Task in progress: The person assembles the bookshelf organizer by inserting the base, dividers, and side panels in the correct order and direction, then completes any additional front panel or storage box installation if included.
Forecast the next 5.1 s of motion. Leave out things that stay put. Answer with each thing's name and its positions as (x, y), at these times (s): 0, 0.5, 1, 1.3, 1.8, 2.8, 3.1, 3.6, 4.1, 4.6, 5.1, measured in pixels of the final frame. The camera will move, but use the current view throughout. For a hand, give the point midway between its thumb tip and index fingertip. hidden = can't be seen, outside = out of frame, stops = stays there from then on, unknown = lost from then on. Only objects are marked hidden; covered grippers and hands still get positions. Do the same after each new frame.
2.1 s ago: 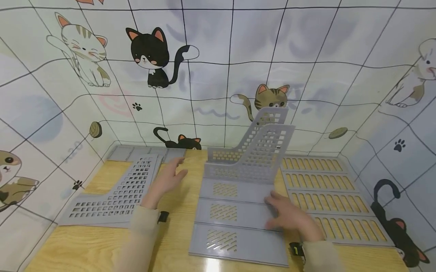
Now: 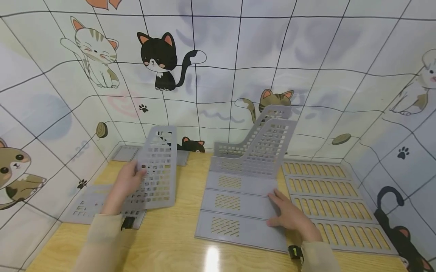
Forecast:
gray perforated divider panel: (150, 178) (177, 165) (187, 161) (188, 162) (188, 164) (208, 168) (208, 165) (213, 167) (222, 166) (237, 168) (242, 167)
left hand: (148, 168) (172, 161) (181, 161) (183, 161) (181, 164) (201, 166) (182, 162) (182, 168) (191, 169) (201, 173) (201, 172)
right hand: (271, 209) (275, 200) (277, 199) (278, 199) (277, 200) (277, 200) (279, 198) stops

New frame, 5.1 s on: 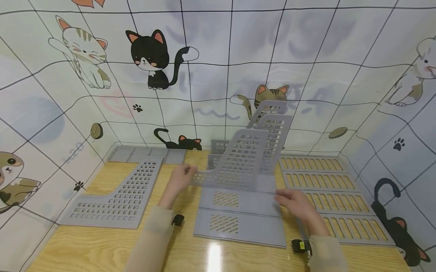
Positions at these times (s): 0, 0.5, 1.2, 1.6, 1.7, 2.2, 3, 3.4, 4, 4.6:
gray perforated divider panel: (238, 165) (252, 167) (258, 169) (257, 167) stops
gray perforated divider panel: (127, 196) (127, 196) (127, 196) (127, 196) (127, 196) (127, 196) (129, 194) (128, 192) (154, 172) (173, 169)
left hand: (198, 171) (208, 173) (219, 176) (196, 168) (185, 169) (137, 185) (127, 194) (126, 191) (149, 172) (167, 173)
right hand: (278, 194) (279, 195) (281, 194) (279, 199) (278, 202) (274, 211) (275, 209) (275, 207) (275, 207) (274, 211)

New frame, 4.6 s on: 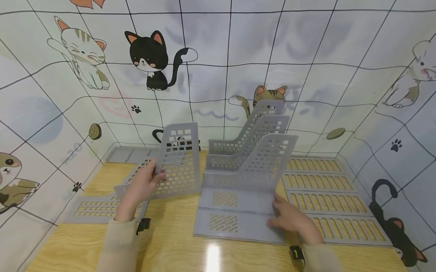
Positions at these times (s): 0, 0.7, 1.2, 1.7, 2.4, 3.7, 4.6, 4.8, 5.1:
gray organizer base with upright dividers: (241, 193) (241, 190) (241, 189) (242, 210) stops
gray perforated divider panel: (172, 170) (176, 175) (174, 176) (173, 178) (196, 178) (203, 180) (223, 182) (225, 182) (230, 182)
left hand: (166, 174) (168, 181) (167, 182) (168, 184) (191, 180) (170, 181) (183, 184) (187, 186) (191, 185)
right hand: (273, 212) (272, 203) (273, 203) (275, 202) (276, 201) stops

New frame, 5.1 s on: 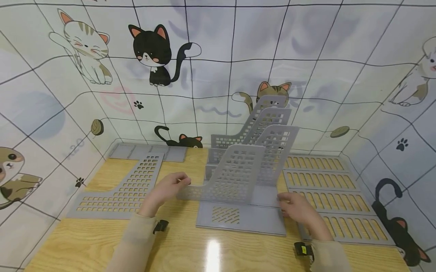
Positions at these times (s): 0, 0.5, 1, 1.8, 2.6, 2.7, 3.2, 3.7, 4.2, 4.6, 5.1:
gray perforated divider panel: (232, 179) (251, 182) (260, 183) (267, 184) (264, 182) stops
gray perforated divider panel: (131, 190) (131, 190) (131, 190) (131, 190) (131, 190) (131, 190) (125, 193) (132, 189) (152, 184) (166, 189) (167, 192)
left hand: (193, 182) (202, 186) (216, 189) (224, 190) (145, 181) (137, 185) (128, 195) (132, 192) (154, 183) (168, 189) (171, 191)
right hand: (281, 198) (282, 199) (281, 202) (284, 203) (283, 214) (283, 218) (282, 219) (282, 218) stops

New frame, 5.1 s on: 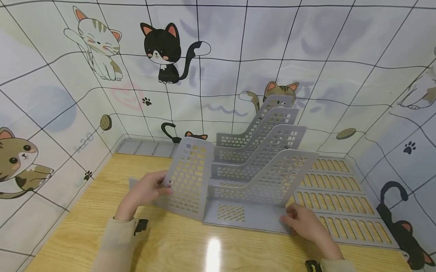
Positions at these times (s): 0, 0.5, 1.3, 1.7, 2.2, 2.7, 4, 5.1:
gray perforated divider panel: (183, 184) (185, 185) (182, 187) (180, 186) (181, 188) (180, 187) (189, 195) (211, 200)
left hand: (177, 187) (177, 193) (171, 199) (171, 198) (170, 198) (171, 197) (184, 204) (197, 210)

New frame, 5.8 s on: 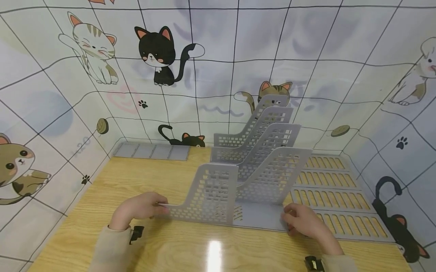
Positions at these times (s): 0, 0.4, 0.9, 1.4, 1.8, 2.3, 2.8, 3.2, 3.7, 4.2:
gray perforated divider panel: (265, 179) (265, 179) (265, 179) (265, 179) (265, 179) (265, 179) (265, 179) (265, 179) (273, 175) (278, 176)
gray perforated divider panel: (210, 199) (222, 199) (236, 201) (271, 207) (270, 205) (271, 207) (272, 207) (272, 207) (273, 209) (275, 210)
left hand: (170, 214) (178, 213) (192, 215) (217, 219) (218, 219) (218, 219) (203, 188) (203, 183) (212, 191) (212, 190)

